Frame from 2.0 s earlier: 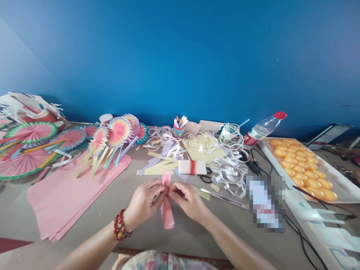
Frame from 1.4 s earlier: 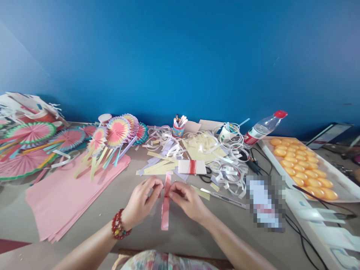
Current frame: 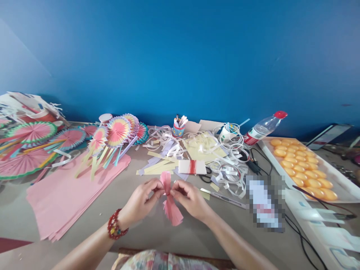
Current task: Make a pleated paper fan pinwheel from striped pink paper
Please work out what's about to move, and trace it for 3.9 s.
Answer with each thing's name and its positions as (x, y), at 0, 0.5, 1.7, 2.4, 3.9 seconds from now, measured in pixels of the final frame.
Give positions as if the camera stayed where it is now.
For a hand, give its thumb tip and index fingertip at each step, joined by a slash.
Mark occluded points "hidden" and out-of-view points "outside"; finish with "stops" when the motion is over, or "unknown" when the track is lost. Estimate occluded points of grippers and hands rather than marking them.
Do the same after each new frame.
left hand: (163, 190)/(163, 195) (159, 192)/(157, 200) (158, 189)/(159, 194) (169, 185)/(169, 190) (166, 185)/(167, 189)
right hand: (172, 191)/(174, 196) (180, 190)/(181, 195) (178, 190)/(180, 195) (176, 181)/(174, 181) (226, 201)/(220, 199)

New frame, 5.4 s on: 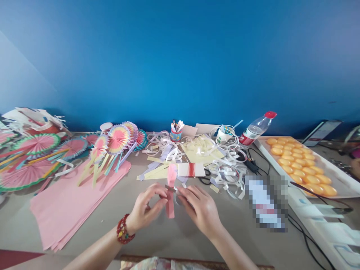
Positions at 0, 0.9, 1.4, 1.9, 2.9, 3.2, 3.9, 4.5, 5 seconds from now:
pleated pink striped paper fan: (170, 191) (171, 191) (172, 192) (173, 192) (172, 194) (165, 190) (172, 205) (174, 201) (174, 201)
white card wound with red thread: (191, 170) (191, 170) (191, 170) (191, 170) (191, 170) (189, 172) (175, 191) (197, 158) (204, 142)
slim silver craft knife: (181, 192) (179, 192) (180, 193) (181, 194) (181, 192) (203, 193) (202, 192) (197, 173) (217, 170)
left hand: (165, 199)/(167, 199) (168, 190)/(166, 185) (171, 191)/(173, 189) (172, 189)/(176, 188) (172, 191)/(172, 194) (164, 190)/(166, 191) (166, 185)/(168, 188) (185, 165)/(187, 169) (175, 177)/(172, 182)
right hand: (182, 196)/(177, 190) (184, 197)/(177, 191) (185, 198)/(177, 192) (185, 198)/(179, 192) (186, 199)/(181, 195) (202, 194)/(199, 190) (195, 200)/(197, 186) (205, 170)/(205, 164) (218, 180)/(215, 169)

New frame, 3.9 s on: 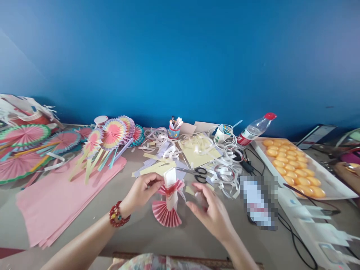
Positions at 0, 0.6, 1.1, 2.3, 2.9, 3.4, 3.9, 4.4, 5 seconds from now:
pleated pink striped paper fan: (168, 204) (169, 200) (169, 200) (167, 186) (181, 184) (181, 193) (176, 193) (176, 191) (166, 190)
white card wound with red thread: (171, 189) (194, 156) (202, 140) stops
slim silver craft knife: (198, 191) (194, 173) (214, 170) hidden hidden (217, 211) stops
left hand: (161, 183)/(164, 186) (182, 164)/(184, 168) (171, 175)/(168, 180) (157, 193)/(163, 195) (168, 190)/(174, 186) (178, 191)/(183, 196) (174, 188)/(177, 191) (171, 189)/(175, 190) (168, 188)/(171, 195)
right hand: (191, 200)/(193, 185) (202, 169)/(203, 163) (214, 179)/(211, 168) (183, 190)/(176, 186) (185, 186)/(184, 184) (183, 196)/(181, 193) (183, 198)/(177, 194) (179, 196)/(176, 193) (187, 182)/(188, 186)

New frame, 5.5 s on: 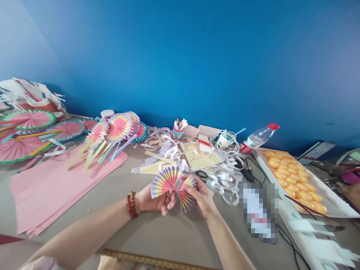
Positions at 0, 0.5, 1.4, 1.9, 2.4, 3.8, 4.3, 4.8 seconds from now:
pleated pink striped paper fan: (174, 189) (172, 182) (171, 181) (171, 181) (166, 179) (160, 203) stops
thin roll of white double-sided tape: (227, 180) (227, 180) (227, 180) (227, 180) hidden (242, 173) (230, 156) (198, 162)
left hand: (171, 184)/(174, 197) (171, 182)/(171, 181) (170, 179)/(169, 180) (170, 179)/(169, 180) (165, 176)/(163, 181) (157, 190)/(157, 194) (165, 182)/(167, 185) (189, 168)/(189, 165)
right hand: (184, 184)/(183, 179) (179, 186)/(182, 184) (183, 189)/(179, 183) (186, 186)/(184, 182) (222, 182)/(218, 178) (244, 174)/(242, 174) (233, 160)/(231, 160) (203, 179)/(201, 177)

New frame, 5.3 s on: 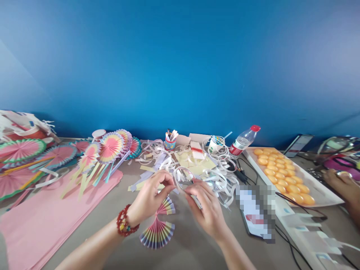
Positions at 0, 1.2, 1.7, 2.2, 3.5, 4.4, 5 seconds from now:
thin roll of white double-sided tape: (183, 178) (181, 188) (181, 188) (180, 189) (180, 188) (196, 195) (195, 195)
left hand: (174, 184)/(173, 189) (167, 188)/(164, 187) (168, 189)/(168, 190) (166, 190)/(165, 192) (164, 193)/(166, 197) (161, 199)/(162, 197) (156, 213)/(154, 210)
right hand: (189, 196)/(186, 195) (183, 197)/(184, 201) (185, 197)/(184, 200) (186, 199)/(183, 198) (185, 196)/(185, 203) (178, 199)/(178, 198) (188, 205)/(188, 207)

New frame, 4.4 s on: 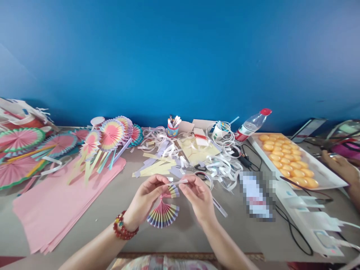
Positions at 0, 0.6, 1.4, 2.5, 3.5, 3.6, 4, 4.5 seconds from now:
pleated pink striped paper fan: (163, 205) (165, 200) (170, 200) (175, 205) stops
left hand: (167, 185)/(168, 183) (161, 197)/(159, 194) (166, 193)/(169, 184) (172, 201)/(182, 185) (175, 201)/(183, 187) stops
right hand: (183, 185)/(184, 184) (194, 190)/(194, 191) (183, 215)/(180, 217) (196, 185)/(196, 183) (187, 186)/(188, 189) stops

